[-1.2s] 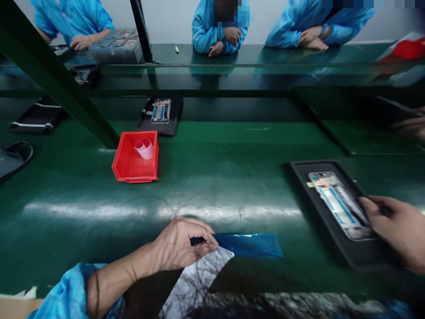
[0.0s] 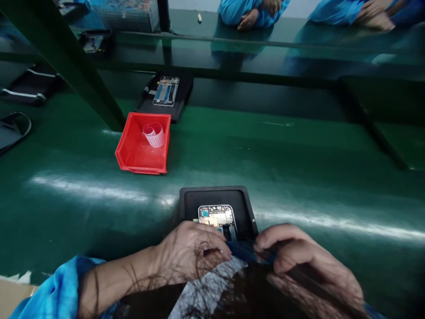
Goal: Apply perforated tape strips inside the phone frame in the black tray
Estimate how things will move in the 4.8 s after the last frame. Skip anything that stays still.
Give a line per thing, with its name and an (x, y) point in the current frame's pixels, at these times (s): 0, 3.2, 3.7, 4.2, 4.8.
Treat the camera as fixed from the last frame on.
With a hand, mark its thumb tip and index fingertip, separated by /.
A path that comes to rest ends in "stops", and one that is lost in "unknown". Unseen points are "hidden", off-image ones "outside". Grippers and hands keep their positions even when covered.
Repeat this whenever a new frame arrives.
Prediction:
white perforated tape sheet: (207, 288) hidden (206, 292) (216, 282) (216, 296)
blue film sheet: (247, 253) hidden (264, 251) (264, 231) (251, 227)
black tweezers: (309, 282) (293, 221) (286, 232) (279, 244) (275, 248)
right hand: (275, 280)/(273, 276) (254, 218)/(274, 227) unknown

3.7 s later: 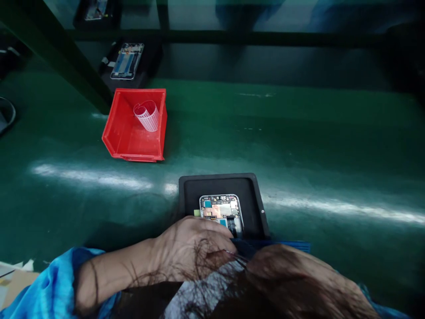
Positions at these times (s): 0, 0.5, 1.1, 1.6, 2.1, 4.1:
white perforated tape sheet: (205, 289) (216, 282) (215, 294) (224, 287) (230, 286) (228, 279)
blue film sheet: (272, 247) (274, 227) (259, 221) hidden hidden hidden
black tweezers: (303, 228) (293, 242) (287, 246) (294, 257) (304, 283) (305, 297)
left hand: (232, 254)/(233, 258) (234, 243)/(233, 237) (234, 260)/(232, 256) (230, 241)/(229, 239) (228, 238)/(231, 231) unknown

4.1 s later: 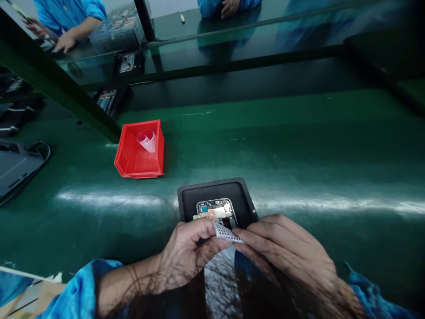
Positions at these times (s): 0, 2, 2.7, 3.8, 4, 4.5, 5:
white perforated tape sheet: (222, 270) (223, 289) (226, 276) (221, 278) (219, 279) (225, 277) (224, 272)
black tweezers: (286, 279) hidden (294, 267) (290, 270) (289, 271) (304, 267) (305, 267)
right hand: (242, 246)/(236, 233) (241, 259)/(239, 268) (247, 245)/(242, 247) (241, 248)/(238, 254) (239, 251)/(236, 250) (244, 243)/(239, 244) (248, 238)/(244, 239)

